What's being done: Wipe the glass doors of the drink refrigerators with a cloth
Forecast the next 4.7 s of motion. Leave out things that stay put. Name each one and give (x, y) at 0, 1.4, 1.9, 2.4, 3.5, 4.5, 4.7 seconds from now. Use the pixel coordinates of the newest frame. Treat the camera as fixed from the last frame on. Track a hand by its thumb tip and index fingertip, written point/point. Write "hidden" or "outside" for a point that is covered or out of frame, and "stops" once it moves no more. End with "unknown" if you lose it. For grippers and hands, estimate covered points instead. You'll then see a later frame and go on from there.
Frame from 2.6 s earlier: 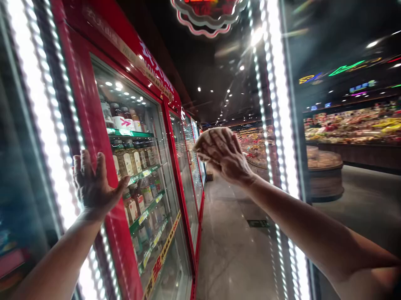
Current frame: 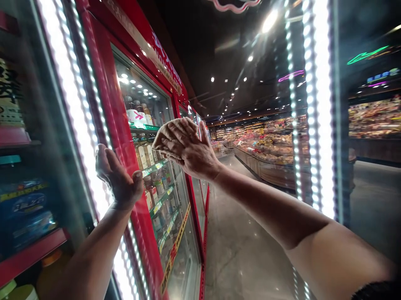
beige cleaning cloth: (175, 137) (298, 132) (304, 146) (294, 151) (255, 165) (221, 160) (204, 159)
right hand: (170, 163)/(154, 146) (289, 146)/(286, 129) (290, 162)/(291, 143) (282, 168)/(279, 150) (247, 175)/(241, 159) (213, 173)/(205, 158) (197, 175)/(191, 159)

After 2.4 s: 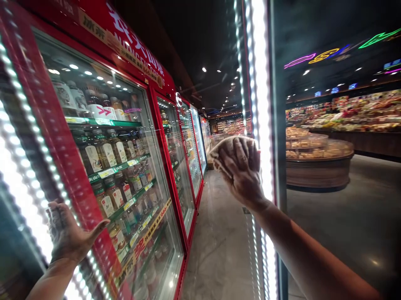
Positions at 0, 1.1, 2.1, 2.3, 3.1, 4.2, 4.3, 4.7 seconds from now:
beige cleaning cloth: (234, 153) (192, 167) (159, 162) (142, 160) (101, 166) (67, 199) (80, 194) (109, 195)
left hand: (107, 216)/(60, 199) (113, 223)/(65, 203) (113, 224)/(69, 204) (114, 224)/(72, 204) (114, 222)/(80, 204) (111, 224)/(54, 219) (110, 225)/(51, 219) (109, 228)/(59, 218)
right hand: (223, 171)/(217, 152) (187, 177)/(178, 161) (153, 174)/(144, 159) (136, 177)/(129, 161) (98, 186)/(83, 170) (68, 213)/(47, 208) (80, 208)/(57, 203) (106, 211)/(91, 199)

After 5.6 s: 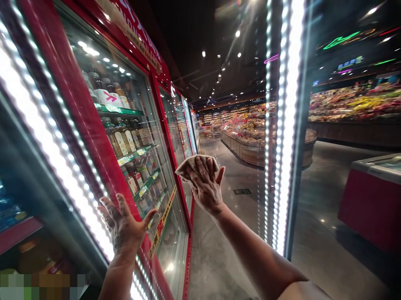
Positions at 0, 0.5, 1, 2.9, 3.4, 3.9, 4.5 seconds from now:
beige cleaning cloth: (197, 168) (226, 161) (250, 156) (279, 168) (271, 173) (261, 170) (234, 182)
left hand: (153, 205)/(118, 193) (160, 200)/(113, 192) (160, 202)/(127, 186) unknown
right hand: (189, 182)/(183, 168) (213, 175)/(212, 159) (239, 166)/(240, 152) (267, 173)/(272, 160) (260, 179)/(265, 167) (250, 179)/(257, 166) (228, 190)/(229, 176)

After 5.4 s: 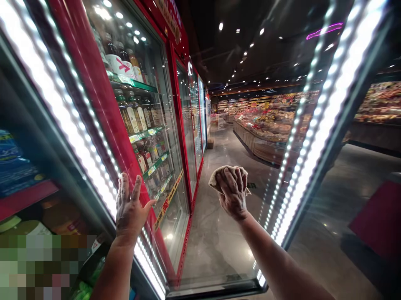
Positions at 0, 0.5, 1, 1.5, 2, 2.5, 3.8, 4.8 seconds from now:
beige cleaning cloth: (229, 179) (216, 183) (202, 184) (189, 188) (168, 182) (142, 181) (187, 181) (158, 207)
left hand: (150, 196)/(138, 174) (149, 198)/(131, 179) (142, 205)/(131, 184) (140, 206)/(130, 186) (140, 206)/(117, 189) (138, 204)/(109, 192) (147, 163)/(135, 136) (152, 164)/(137, 140)
right hand: (223, 185)/(217, 171) (210, 191)/(200, 178) (197, 193)/(187, 180) (183, 196)/(171, 183) (162, 194)/(150, 181) (133, 195)/(121, 186) (177, 192)/(170, 178) (150, 220)/(141, 212)

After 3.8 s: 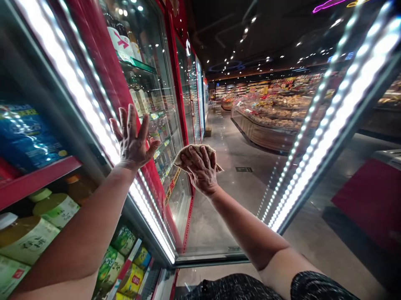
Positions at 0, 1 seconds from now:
beige cleaning cloth: (197, 158) (170, 184)
right hand: (188, 168)/(181, 156) (163, 194)/(155, 188)

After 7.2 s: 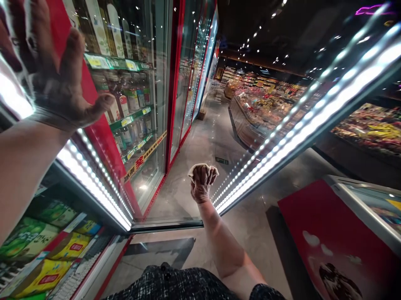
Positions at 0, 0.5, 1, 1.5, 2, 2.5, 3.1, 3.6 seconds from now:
beige cleaning cloth: (203, 173) (194, 176) (190, 170) (176, 170) (164, 170) (145, 170) (121, 185) (126, 190)
right hand: (192, 177)/(191, 166) (183, 180)/(181, 169) (176, 175)/(176, 165) (164, 176)/(162, 165) (151, 178)/(150, 166) (139, 180)/(129, 169) (119, 193)/(104, 189) (122, 197)/(111, 196)

